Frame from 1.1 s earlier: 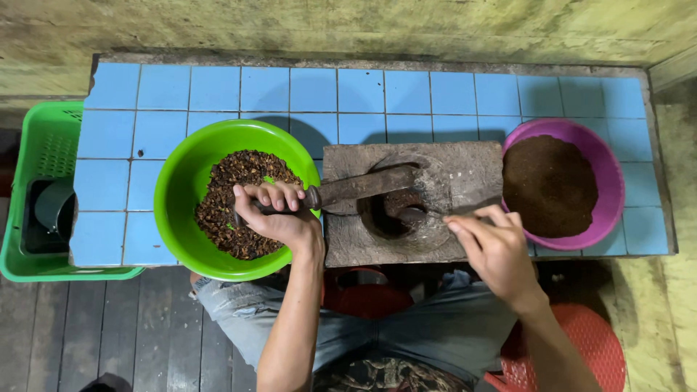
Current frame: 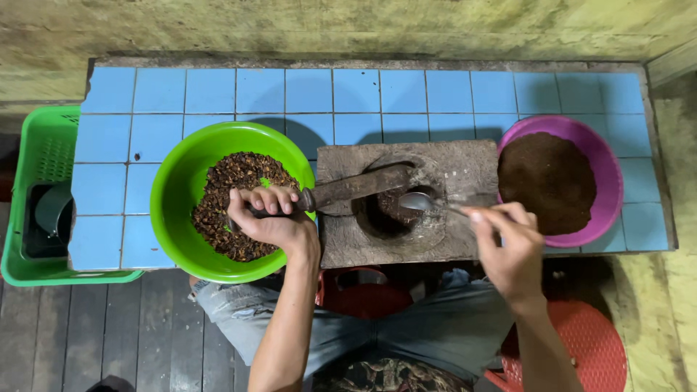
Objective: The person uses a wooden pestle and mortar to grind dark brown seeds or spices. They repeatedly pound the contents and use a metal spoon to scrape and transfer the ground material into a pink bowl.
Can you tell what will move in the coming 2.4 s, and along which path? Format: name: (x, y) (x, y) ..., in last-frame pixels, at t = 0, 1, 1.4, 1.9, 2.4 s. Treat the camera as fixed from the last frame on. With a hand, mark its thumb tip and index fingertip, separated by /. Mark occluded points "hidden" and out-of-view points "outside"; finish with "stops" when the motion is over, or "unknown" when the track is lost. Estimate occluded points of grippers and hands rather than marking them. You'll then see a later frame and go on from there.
dark wooden pestle: (325, 194) (409, 208) (404, 216) (398, 213) (384, 192)
metal spoon: (449, 208) (510, 194) (504, 195) (485, 185) (487, 187)
left hand: (233, 191)/(259, 210) (414, 197)/(406, 225) (419, 197)/(407, 226) (410, 192)/(401, 222) (382, 166)/(386, 197)
right hand: (475, 215)/(467, 215) (562, 218)/(531, 216) (559, 220)/(528, 218) (538, 207)/(510, 207) (539, 210)/(509, 208)

